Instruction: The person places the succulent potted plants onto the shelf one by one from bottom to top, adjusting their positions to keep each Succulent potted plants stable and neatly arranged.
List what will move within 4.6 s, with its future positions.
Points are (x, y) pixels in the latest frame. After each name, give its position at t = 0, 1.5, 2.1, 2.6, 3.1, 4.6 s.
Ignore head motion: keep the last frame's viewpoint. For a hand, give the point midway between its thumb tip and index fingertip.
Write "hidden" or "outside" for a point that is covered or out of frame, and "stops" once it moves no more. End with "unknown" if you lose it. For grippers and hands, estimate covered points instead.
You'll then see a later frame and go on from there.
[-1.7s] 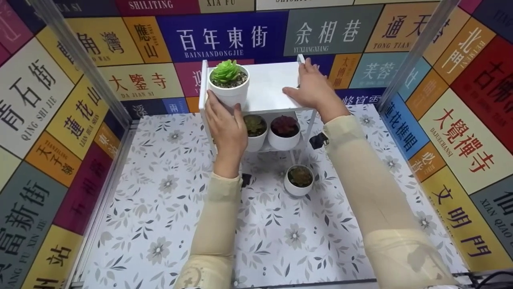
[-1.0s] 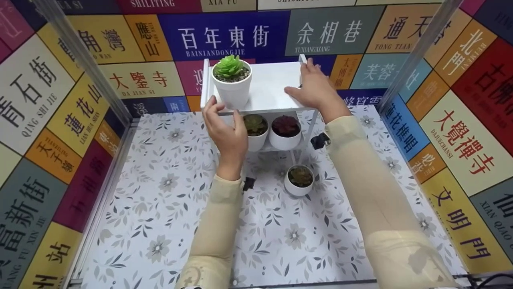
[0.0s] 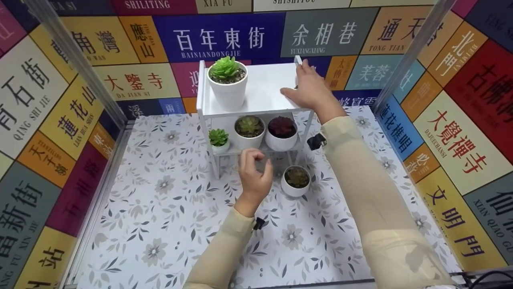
orange-green succulent in white pot: (296, 181) (296, 181) (296, 181) (295, 179) (295, 179) (285, 179)
left hand: (270, 155) (288, 169) (293, 173) (299, 176) (300, 177) (290, 176)

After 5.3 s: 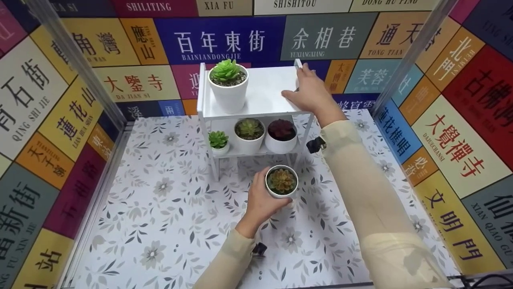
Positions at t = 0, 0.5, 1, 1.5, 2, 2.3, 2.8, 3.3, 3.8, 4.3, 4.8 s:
orange-green succulent in white pot: (281, 182) (276, 178) (272, 169) (271, 155) (267, 145) (262, 135) (261, 121) (261, 114) (262, 110) (263, 107) (264, 105)
left hand: (285, 179) (281, 175) (279, 165) (278, 151) (274, 141) (269, 130) (265, 116) (265, 109) (266, 104) stops

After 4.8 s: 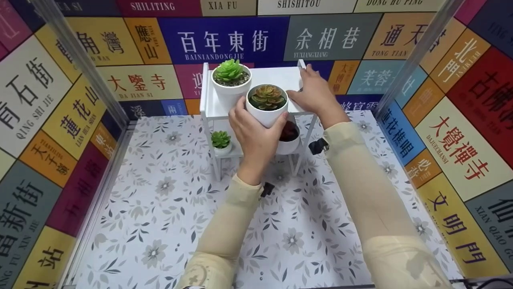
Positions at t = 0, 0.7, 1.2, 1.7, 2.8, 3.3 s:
orange-green succulent in white pot: (267, 105) (267, 103) (267, 101) (269, 101) (271, 96) (271, 92)

